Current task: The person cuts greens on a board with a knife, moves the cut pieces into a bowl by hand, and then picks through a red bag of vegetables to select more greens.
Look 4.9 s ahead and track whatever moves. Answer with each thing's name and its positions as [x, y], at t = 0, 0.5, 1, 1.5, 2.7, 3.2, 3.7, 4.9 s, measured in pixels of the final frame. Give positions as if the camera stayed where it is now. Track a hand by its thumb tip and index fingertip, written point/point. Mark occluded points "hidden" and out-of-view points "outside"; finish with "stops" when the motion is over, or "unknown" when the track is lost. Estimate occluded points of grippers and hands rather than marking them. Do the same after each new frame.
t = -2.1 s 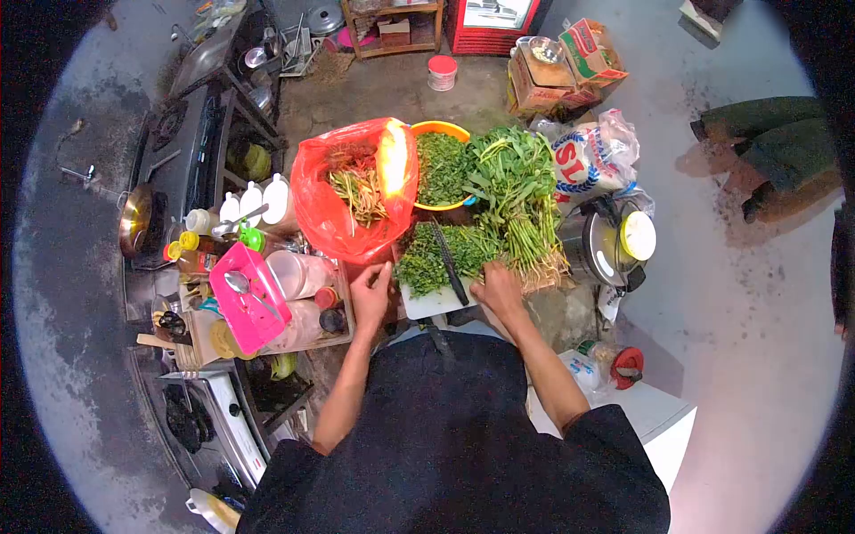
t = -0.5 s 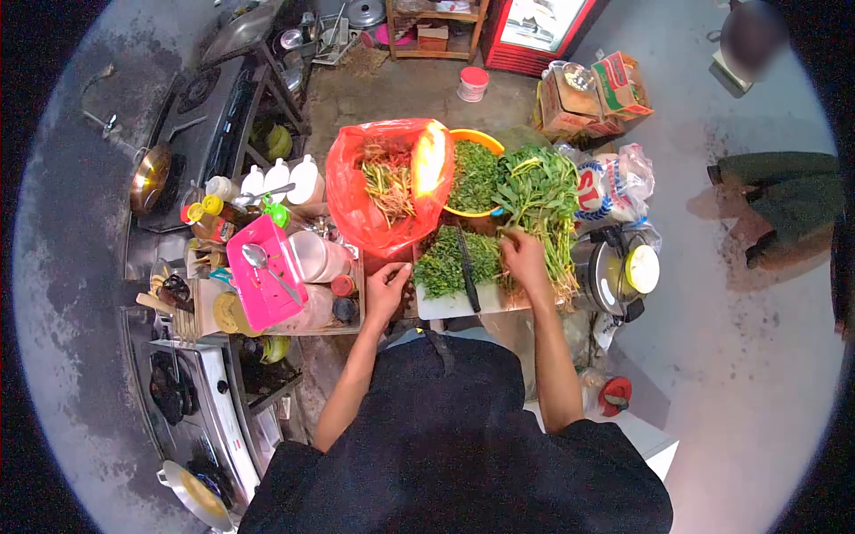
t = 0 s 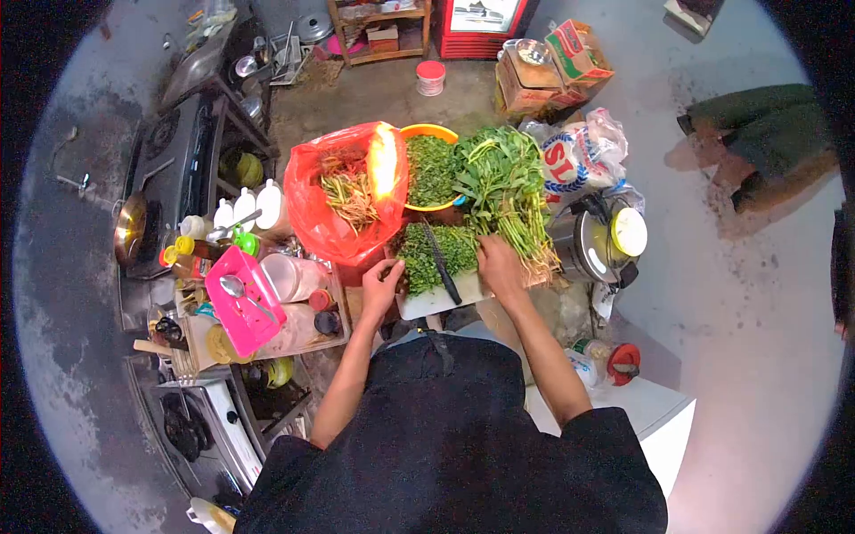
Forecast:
black-handled kitchen knife: [442, 264] [442, 264] [442, 264] [442, 264] hidden [437, 257] [469, 263] [481, 246]
small green stem piece: hidden hidden [466, 232] [450, 220] [372, 192] hidden hidden hidden
left hand: [402, 259]/[403, 260] [405, 261]/[407, 261] [400, 264]/[403, 265] [393, 265]/[396, 265] [391, 269]/[391, 268] [390, 267]/[390, 267] [402, 268]/[401, 268] [407, 231]/[407, 224]
right hand: [480, 247]/[484, 235] [477, 237]/[480, 234] [469, 231]/[470, 228] [458, 227]/[462, 222] [379, 190]/[380, 184] [445, 278]/[460, 272] [477, 290]/[483, 276] [438, 217]/[436, 223]

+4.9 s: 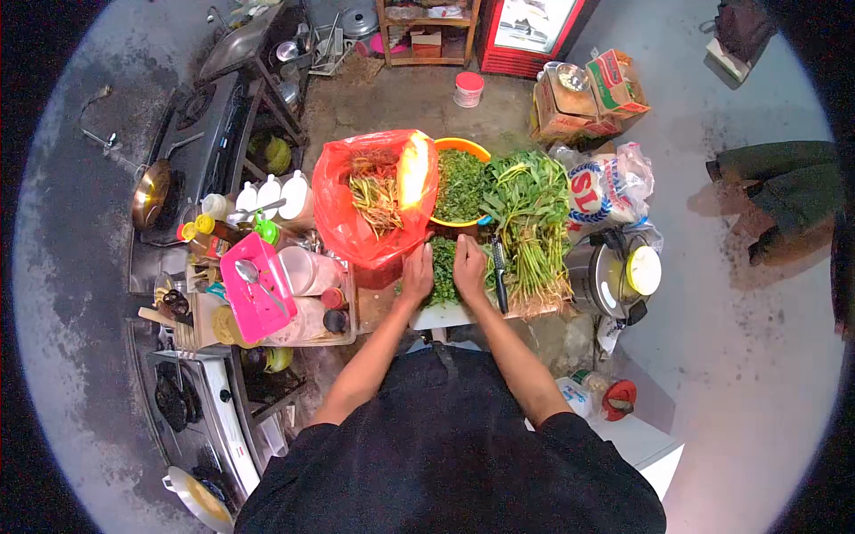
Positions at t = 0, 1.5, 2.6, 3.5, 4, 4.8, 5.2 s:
large handful of chopped greens: [444, 267] [454, 253] [458, 183] [460, 182] hidden hidden hidden
left hand: [428, 243]/[429, 235] [423, 229]/[438, 224] [436, 151]/[437, 154] [428, 271]/[432, 261] [433, 252]/[430, 237] [444, 264]/[447, 243] [441, 265]/[443, 244]
right hand: [460, 234]/[458, 239] [478, 229]/[460, 228] [481, 149]/[476, 148] [482, 280]/[488, 279] [510, 274]/[522, 265] [453, 283]/[463, 259] [468, 256]/[479, 238]

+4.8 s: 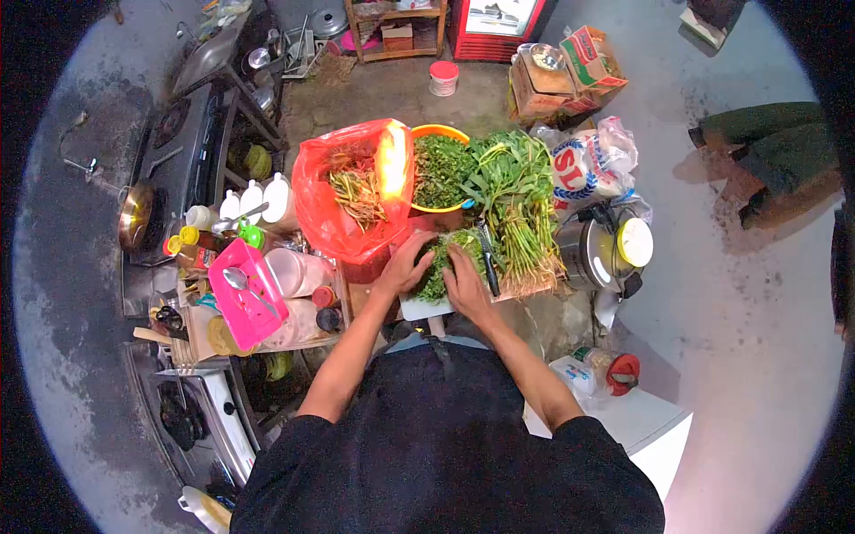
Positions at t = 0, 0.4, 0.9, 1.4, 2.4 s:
small handful of chopped greens: [438, 268] [440, 266] [432, 267] [430, 257] [441, 203]
left hand: [432, 251]/[433, 230] [429, 252]/[429, 231] [423, 255]/[418, 231] [413, 248]/[426, 238] [410, 183]/[437, 175]
right hand: [443, 269]/[450, 245] [455, 240]/[465, 222] [439, 265]/[444, 243] [446, 247]/[441, 236] [465, 179]/[444, 183]

